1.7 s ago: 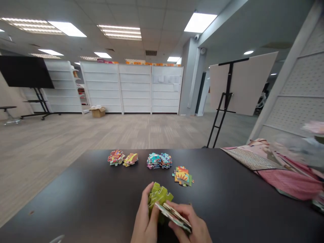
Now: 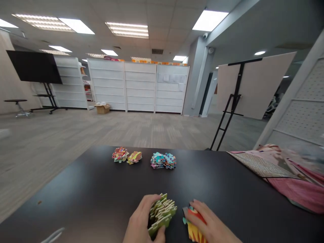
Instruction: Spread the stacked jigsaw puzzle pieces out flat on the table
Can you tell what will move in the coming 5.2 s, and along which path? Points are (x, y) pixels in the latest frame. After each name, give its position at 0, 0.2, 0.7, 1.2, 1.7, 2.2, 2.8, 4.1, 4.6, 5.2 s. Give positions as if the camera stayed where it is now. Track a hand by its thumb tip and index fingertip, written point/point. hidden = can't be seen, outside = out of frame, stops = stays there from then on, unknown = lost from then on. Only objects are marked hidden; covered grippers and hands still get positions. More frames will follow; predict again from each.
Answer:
green-backed yellow puzzle pieces: (162, 213) (164, 211) (171, 213) (194, 198) (224, 200) (218, 197) (219, 195) (229, 198) (230, 200) (234, 194)
left hand: (156, 228)/(164, 199) (157, 226)/(164, 197) outside/(170, 197) (184, 209)/(210, 200) (239, 221)/(236, 186) (213, 181)/(218, 172) (215, 193)/(218, 183) (212, 190)/(212, 174) (231, 202)/(225, 179) (226, 194)/(223, 172)

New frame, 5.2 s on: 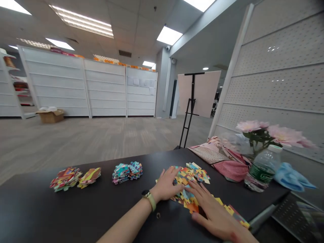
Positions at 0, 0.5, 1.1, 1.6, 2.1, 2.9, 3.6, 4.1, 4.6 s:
green-backed yellow puzzle pieces: (191, 186) (190, 181) (193, 187) (191, 182) (199, 187) (201, 178) stops
left hand: (184, 189)/(182, 169) (177, 186)/(179, 175) (187, 180)/(190, 173) (180, 190)/(179, 180) (178, 167)/(181, 161) (176, 174)/(179, 167) (150, 203)/(160, 200) stops
right hand: (192, 216)/(185, 189) (182, 182)/(180, 172) (194, 218)/(189, 189) (191, 178)/(190, 170) (182, 211)/(177, 183) (188, 174)/(185, 167) (202, 155)/(203, 154) (197, 161)/(193, 158) (207, 156)/(207, 152)

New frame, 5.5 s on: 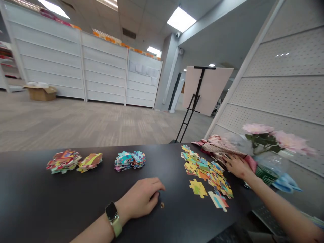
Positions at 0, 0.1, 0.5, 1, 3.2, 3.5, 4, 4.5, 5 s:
blue and purple puzzle pieces: (130, 161) (130, 161) (130, 161) (130, 161) (130, 161) (133, 159) (138, 169) (139, 183) (135, 182)
pink patterned fabric bag: (225, 151) (226, 151) (226, 151) (217, 152) stops
left hand: (156, 195)/(164, 195) (156, 195)/(164, 195) (156, 195)/(163, 197) (156, 195)/(163, 197) (146, 212)/(138, 221) (132, 168)/(131, 147) (133, 176)/(139, 161) (136, 203)/(145, 172) (128, 210)/(134, 170)
right hand: (225, 163)/(222, 157) (223, 164)/(222, 157) (219, 162)/(220, 157) (215, 180)/(215, 170) (236, 185)/(236, 188) (160, 163)/(157, 155) (149, 181)/(143, 162) (149, 179)/(144, 164) (141, 199)/(130, 180)

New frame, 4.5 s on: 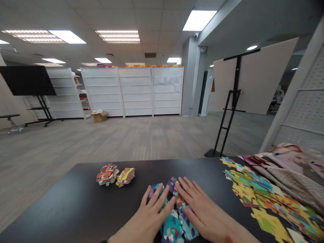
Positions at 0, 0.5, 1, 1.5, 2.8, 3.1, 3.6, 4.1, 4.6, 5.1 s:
blue and purple puzzle pieces: (173, 211) (167, 211) (172, 217) (177, 218) (184, 221) (182, 224) (180, 228) (180, 228) (178, 226) (178, 226)
left hand: (172, 241)/(177, 199) outside/(164, 194) outside/(172, 199) outside/(168, 192) outside/(175, 193) (173, 232)/(179, 204) (156, 230)/(172, 204) outside/(173, 235) (156, 227)/(163, 216) outside/(179, 202)
right hand: (184, 210)/(175, 186) (176, 239)/(161, 208) (173, 223)/(164, 192) (184, 217)/(172, 187) (175, 198)/(169, 182) (178, 212)/(172, 193) (186, 213)/(174, 198) (180, 231)/(168, 200) (188, 222)/(187, 206) outside/(175, 214)

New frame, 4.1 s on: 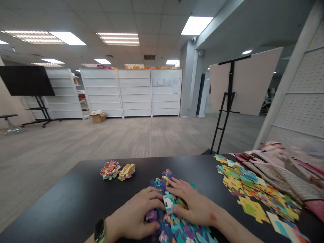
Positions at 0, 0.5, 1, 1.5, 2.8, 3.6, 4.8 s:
blue and purple puzzle pieces: (175, 211) (173, 210) (173, 210) (170, 210) (165, 204) (170, 201) (168, 197)
left hand: (158, 231)/(169, 216) (155, 211)/(160, 202) (173, 242)/(174, 190) outside/(166, 198) outside/(171, 209) (159, 237)/(165, 198) (161, 233)/(167, 194)
right hand: (175, 214)/(165, 189) (182, 207)/(182, 195) (181, 239)/(171, 200) (175, 205)/(174, 182) (167, 236)/(163, 194) (171, 205)/(170, 181) (170, 221)/(163, 185)

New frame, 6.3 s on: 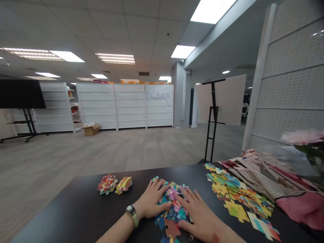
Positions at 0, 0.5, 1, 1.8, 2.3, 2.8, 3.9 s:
blue and purple puzzle pieces: (171, 206) (174, 204) (174, 202) (171, 197) (171, 199) hidden (181, 205)
yellow and brown puzzle piece stack: (124, 185) (124, 185) (124, 185) (124, 185) (128, 184) (133, 212) (110, 241)
left hand: (172, 209)/(171, 186) outside/(183, 219) (179, 228)/(178, 201) (157, 202)/(160, 186) (134, 195)/(134, 181) (135, 227)/(141, 196) outside
right hand: (179, 227)/(174, 196) (182, 182)/(177, 178) (179, 210)/(174, 192) (175, 209)/(170, 191) (176, 205)/(169, 191) unknown

